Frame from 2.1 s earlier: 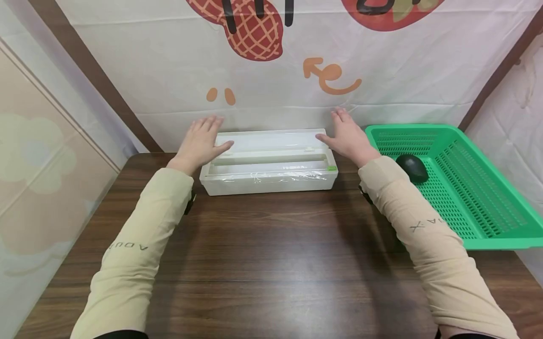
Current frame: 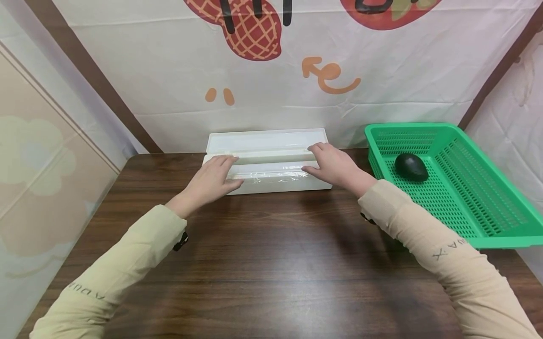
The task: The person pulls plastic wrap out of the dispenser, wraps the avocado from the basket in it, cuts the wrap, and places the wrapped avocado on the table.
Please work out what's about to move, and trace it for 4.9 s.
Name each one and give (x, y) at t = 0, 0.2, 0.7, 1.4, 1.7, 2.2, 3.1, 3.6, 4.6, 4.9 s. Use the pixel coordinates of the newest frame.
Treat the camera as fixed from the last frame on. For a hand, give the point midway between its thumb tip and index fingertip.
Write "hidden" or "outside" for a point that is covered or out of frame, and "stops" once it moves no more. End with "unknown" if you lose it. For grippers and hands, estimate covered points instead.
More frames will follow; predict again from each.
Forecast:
left hand: (229, 169) (229, 172) (222, 176) (215, 181) (213, 182) (212, 183) (209, 181) stops
right hand: (295, 159) (296, 161) (299, 168) (300, 175) (301, 177) (303, 178) (308, 174) stops

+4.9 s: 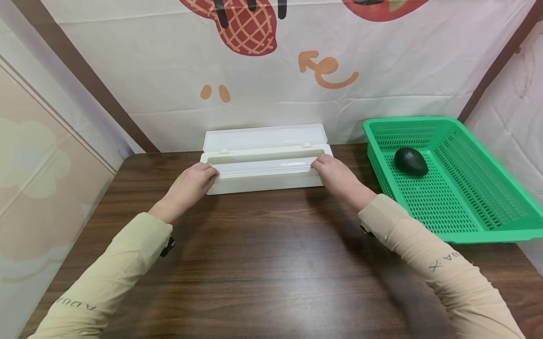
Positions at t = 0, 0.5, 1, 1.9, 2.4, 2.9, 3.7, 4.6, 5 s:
clear plastic wrap: (265, 170) (265, 169) (264, 166) (264, 164) (266, 163) (267, 161) (267, 159) stops
left hand: (206, 176) (206, 175) (204, 168) (203, 163) (202, 162) (202, 161) (199, 159) stops
right hand: (305, 169) (307, 166) (307, 161) (306, 155) (312, 153) (313, 150) (313, 148) stops

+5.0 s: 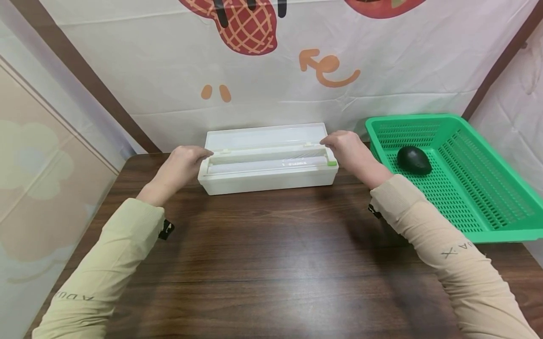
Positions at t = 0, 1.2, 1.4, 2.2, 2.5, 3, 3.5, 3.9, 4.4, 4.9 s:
right hand: (313, 144) (315, 140) (315, 139) (317, 138) (317, 137) (318, 137) stops

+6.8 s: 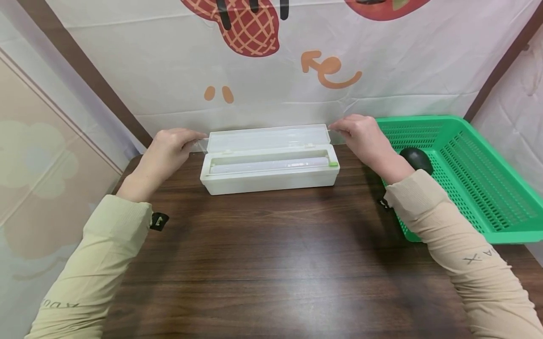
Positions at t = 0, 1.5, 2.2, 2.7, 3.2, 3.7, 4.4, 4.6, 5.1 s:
left hand: (188, 139) (185, 135) (184, 132) (181, 131) (180, 129) (178, 127) (176, 124) stops
right hand: (323, 129) (325, 125) (326, 121) (327, 119) (327, 117) (328, 116) (329, 114) stops

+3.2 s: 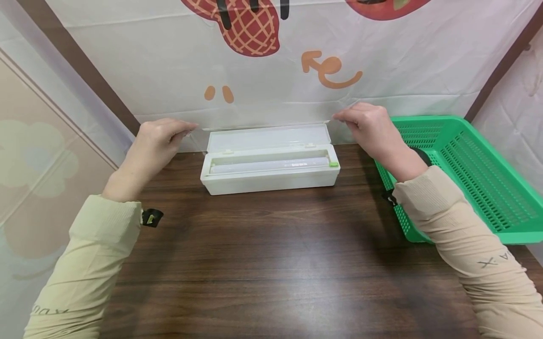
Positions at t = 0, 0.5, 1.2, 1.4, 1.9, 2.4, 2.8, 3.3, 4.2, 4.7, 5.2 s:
clear plastic wrap: (266, 142) (267, 141) (266, 141) (266, 140) (266, 140) (265, 139) (265, 137) (265, 136) (265, 133) stops
left hand: (180, 129) (178, 127) (176, 124) (175, 124) (174, 122) (173, 121) (171, 119) (169, 116) (164, 112) (159, 109) (156, 105)
right hand: (328, 118) (328, 117) (329, 114) (330, 113) (330, 112) (332, 109) (332, 107) (332, 106) (337, 100) (338, 97) (340, 94)

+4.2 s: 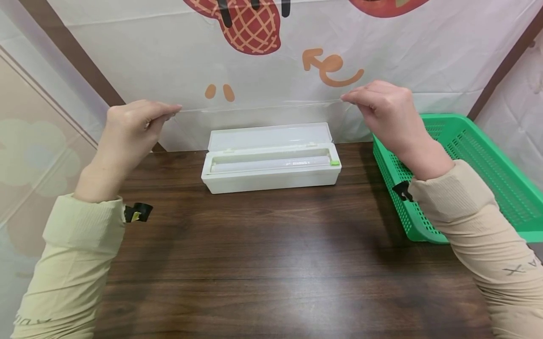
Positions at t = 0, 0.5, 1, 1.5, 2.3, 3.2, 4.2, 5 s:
clear plastic wrap: (266, 132) (265, 130) (265, 129) (264, 128) (264, 124) (262, 120) stops
left hand: (165, 110) (159, 107) (157, 103) (152, 101) (145, 95) (129, 85) (115, 82) unknown
right hand: (339, 98) (340, 95) (341, 91) (342, 87) (347, 80) (355, 70) (365, 61) (384, 72)

